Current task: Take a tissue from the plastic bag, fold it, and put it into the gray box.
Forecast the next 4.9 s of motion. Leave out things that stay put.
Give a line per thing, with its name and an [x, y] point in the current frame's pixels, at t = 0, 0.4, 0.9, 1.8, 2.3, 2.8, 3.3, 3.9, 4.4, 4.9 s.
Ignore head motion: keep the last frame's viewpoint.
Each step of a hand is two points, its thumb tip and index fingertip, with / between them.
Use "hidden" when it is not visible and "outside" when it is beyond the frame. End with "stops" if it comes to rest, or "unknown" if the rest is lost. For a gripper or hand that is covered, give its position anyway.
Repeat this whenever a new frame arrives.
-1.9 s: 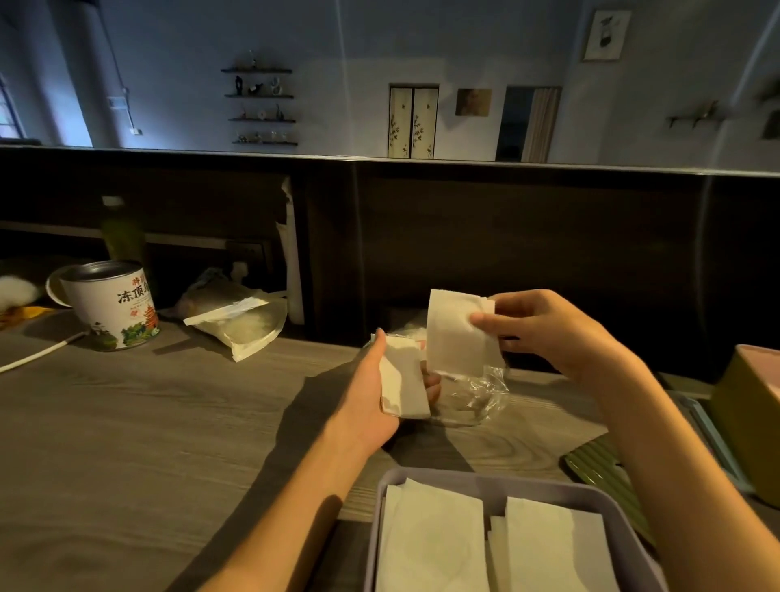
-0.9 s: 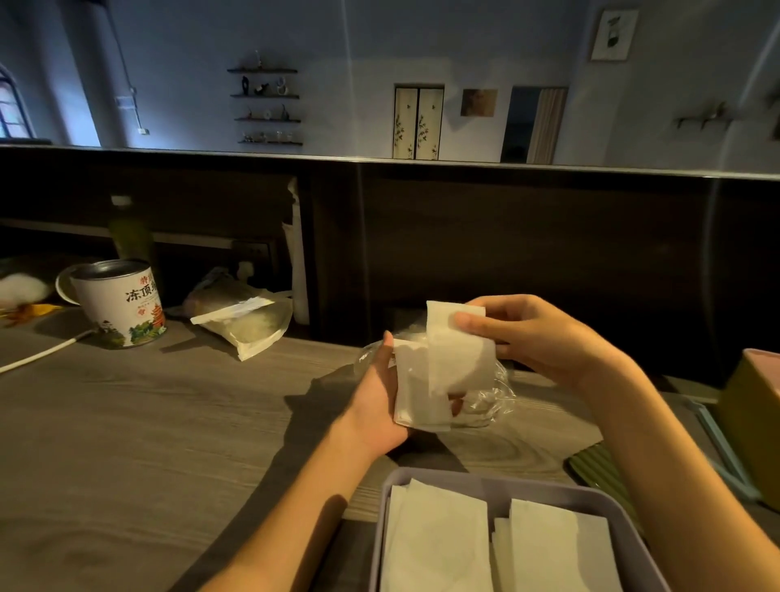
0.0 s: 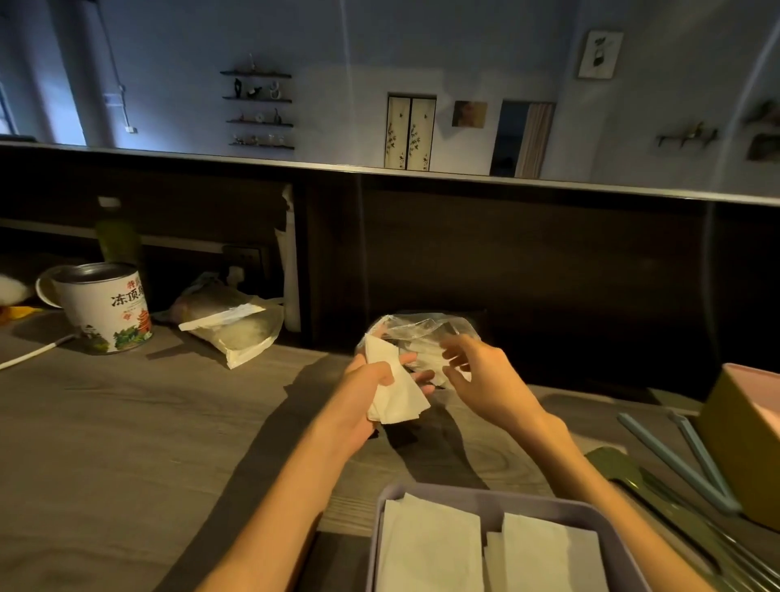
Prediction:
stack of white tissues: [395, 386] [399, 390] [384, 386] [399, 392] [380, 384] [383, 393] [408, 418] [395, 394] [389, 385] [376, 375]
clear plastic bag of tissues: [424, 342] [425, 344] [431, 347] [451, 353] [432, 362] [467, 385] stops
loose bunch of white tissues: hidden hidden hidden hidden [430, 378] [467, 350] [444, 388] [433, 351] [448, 361] [449, 339]
left hand: [396, 390]/[389, 340] [401, 386]/[396, 341] [390, 353]/[382, 335] [408, 354]/[427, 359] [379, 349]/[397, 349] [391, 359]/[399, 354] [409, 366]/[426, 372] [395, 353]/[407, 352] [377, 334]/[400, 336] [354, 336]/[378, 327]
right hand: [443, 367]/[440, 337] [435, 367]/[434, 342] [456, 347]/[454, 342] [445, 358]/[444, 357] [437, 374]/[436, 356] [466, 315]/[457, 313] [429, 343]/[417, 343] [462, 310]/[453, 308] [427, 331]/[432, 347] [448, 293]/[436, 302]

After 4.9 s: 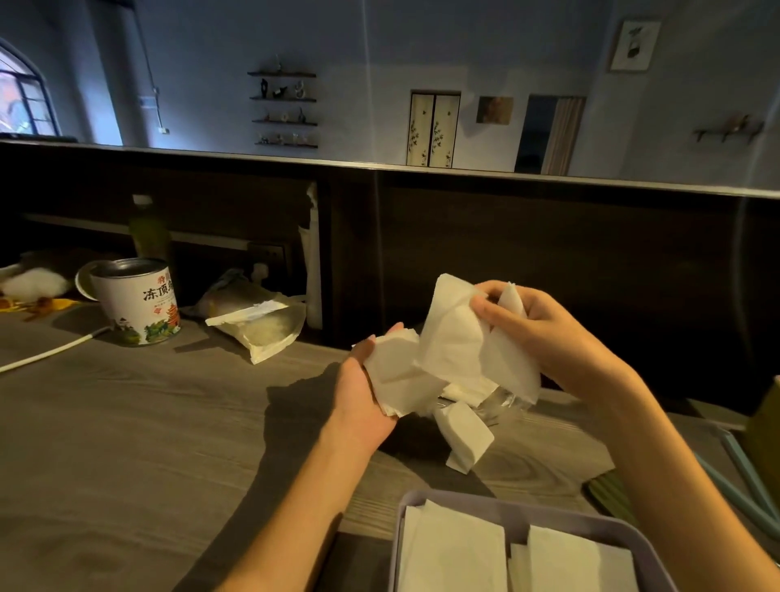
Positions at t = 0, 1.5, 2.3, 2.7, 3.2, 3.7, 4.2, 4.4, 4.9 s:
stack of white tissues: [397, 376] [404, 374] [433, 391] [411, 375] [437, 386] [392, 376] [393, 379] [395, 381] [422, 405]
clear plastic bag of tissues: [487, 400] [487, 400] [487, 400] [487, 400] [487, 400] [487, 400] [487, 400] [469, 367] [502, 398]
loose bunch of white tissues: [475, 342] [474, 350] [454, 388] [459, 375] hidden hidden hidden hidden hidden
white folded tissue: [464, 436] [464, 436] [464, 436] [464, 436] [464, 436] [465, 442] [478, 391] [486, 419] [490, 407]
left hand: [376, 336]/[401, 327] [404, 347]/[404, 335] [417, 334]/[448, 352] [392, 330]/[421, 323] [396, 332]/[441, 346] [392, 330]/[406, 336] [394, 334]/[408, 340] [394, 336]/[409, 342] [444, 362]/[456, 369]
right hand: [474, 295]/[462, 304] [470, 318]/[445, 284] [431, 353]/[445, 321] [448, 359]/[454, 335] [434, 351]/[434, 345] [443, 435]/[456, 400] [471, 354]/[479, 347] [448, 395]/[481, 360] [463, 377]/[480, 352]

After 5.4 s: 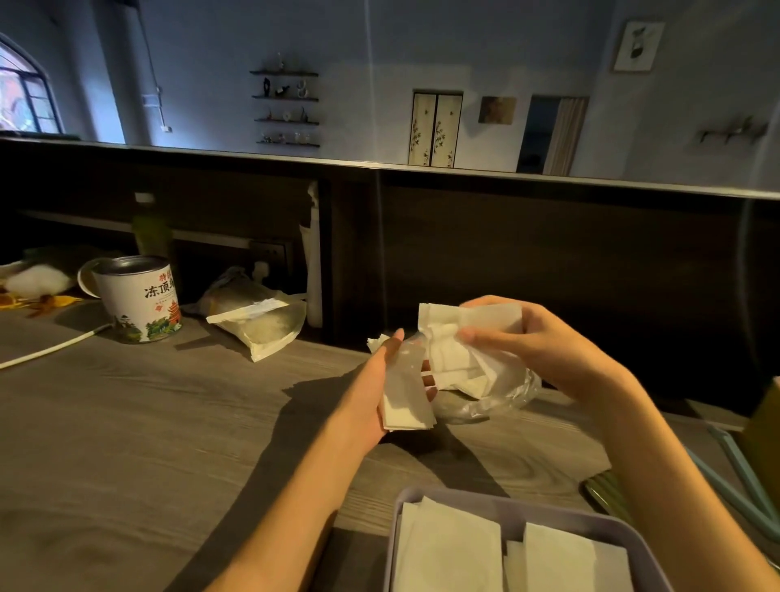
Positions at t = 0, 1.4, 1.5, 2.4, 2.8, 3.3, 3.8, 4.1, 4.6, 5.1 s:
stack of white tissues: [406, 388] [421, 399] [421, 401] [446, 402] [417, 399] [409, 395] [409, 397] [435, 400] [433, 405] [487, 419]
clear plastic bag of tissues: [481, 391] [481, 391] [481, 391] [481, 391] [481, 391] [460, 363] stops
white folded tissue: [470, 344] [452, 366] [455, 356] [465, 398] hidden hidden hidden hidden hidden hidden
white folded tissue: hidden hidden hidden hidden hidden [452, 375] [447, 334] [438, 393] hidden hidden
left hand: [410, 338]/[424, 353] [401, 335]/[441, 346] [399, 334]/[438, 347] [446, 350]/[463, 358] [434, 367]/[442, 363] [419, 360]/[425, 364] [413, 346]/[430, 355] [417, 334]/[453, 350] [437, 332]/[468, 363] [486, 436]/[479, 397]
right hand: [463, 335]/[454, 317] [445, 342]/[460, 339] [454, 330]/[466, 331] [442, 357]/[431, 344] [460, 385]/[460, 376] [467, 373]/[454, 358] [458, 326]/[448, 317] [438, 362]/[434, 353] [434, 379]/[426, 345] [504, 437]/[512, 374]

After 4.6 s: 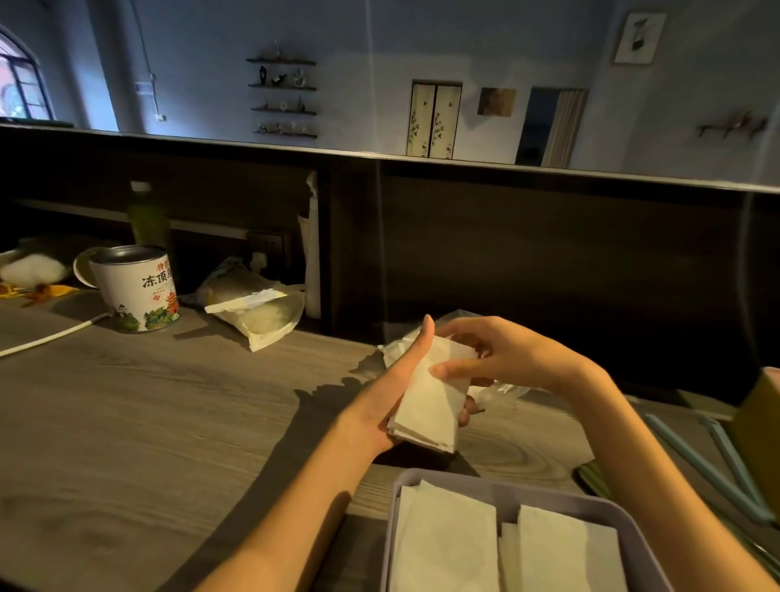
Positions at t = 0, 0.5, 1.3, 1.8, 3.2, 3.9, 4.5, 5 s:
stack of white tissues: [431, 394] [483, 407] [483, 414] [486, 411] [542, 405] [568, 556] outside outside
clear plastic bag of tissues: [490, 388] [490, 388] [490, 388] [490, 388] [490, 388] [490, 388] [490, 388] [474, 371]
left hand: [436, 322]/[467, 353] [483, 424]/[477, 387] [467, 365]/[471, 374] [468, 367]/[467, 376] [564, 393]/[537, 361] outside/[531, 482] outside/[455, 549] [443, 361]/[455, 367]
right hand: [432, 369]/[425, 336] [501, 425]/[510, 365] [485, 430]/[493, 362] [483, 433]/[496, 378] [591, 371]/[579, 361] [577, 521]/[599, 447] outside/[534, 533] [508, 381]/[504, 357]

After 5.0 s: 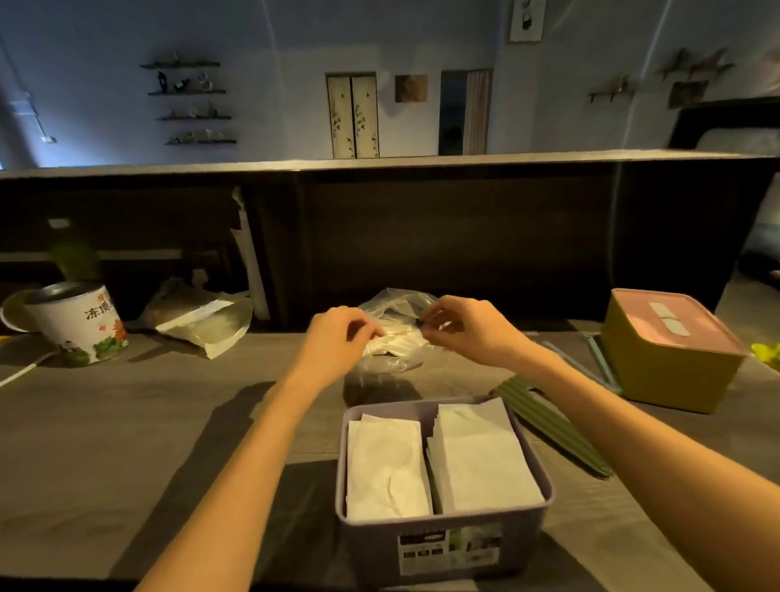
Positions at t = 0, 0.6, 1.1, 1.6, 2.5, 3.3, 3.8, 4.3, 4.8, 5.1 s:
stack of white tissues: hidden hidden [414, 322] [426, 344] [423, 351] [413, 353] [409, 353] [413, 357] [406, 360] [403, 366]
clear plastic bag of tissues: [396, 330] [380, 326] [368, 344] [356, 333] stops
left hand: [372, 327]/[383, 331] [348, 351]/[347, 334] [365, 312]/[372, 351] [373, 308]/[422, 331] [401, 326]/[410, 329] [378, 317]/[409, 334] [374, 309]/[395, 332] [376, 314]/[414, 333] [385, 323]/[407, 338] [368, 319]/[407, 333]
right hand: [425, 334]/[421, 316] [375, 340]/[363, 331] [434, 301]/[425, 303] [433, 310]/[416, 314] [435, 315]/[428, 317] [433, 324]/[431, 323] [444, 314]/[452, 316] [425, 319]/[424, 316] [450, 313]/[448, 308] [451, 299]/[430, 305]

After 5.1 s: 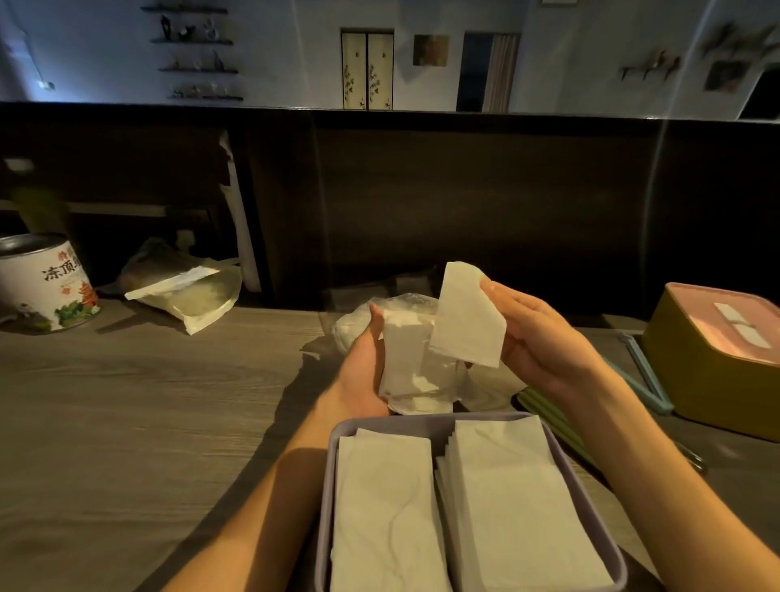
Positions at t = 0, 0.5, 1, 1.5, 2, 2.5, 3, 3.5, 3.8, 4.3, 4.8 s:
stack of white tissues: [414, 360] [420, 348] [382, 329] [436, 362] [426, 351] [395, 344] [425, 365] [422, 362] [418, 363] [417, 354] [417, 354]
left hand: [375, 302]/[420, 321] [414, 317]/[434, 328] [368, 301]/[389, 300] [406, 294]/[453, 322] [413, 313]/[435, 315] [393, 315]/[414, 306] [403, 313]/[431, 331] [410, 311]/[438, 331] [430, 308]/[437, 333] [391, 318]/[392, 329] [395, 307]/[391, 316]
right hand: [484, 285]/[455, 290] [440, 321]/[458, 311] [495, 283]/[486, 282] [435, 324]/[433, 300] [455, 321]/[459, 302] [484, 301]/[482, 297] [434, 332]/[441, 304] [443, 327]/[450, 316] [426, 349]/[433, 313] [424, 356]/[430, 328] [416, 351]/[434, 303]

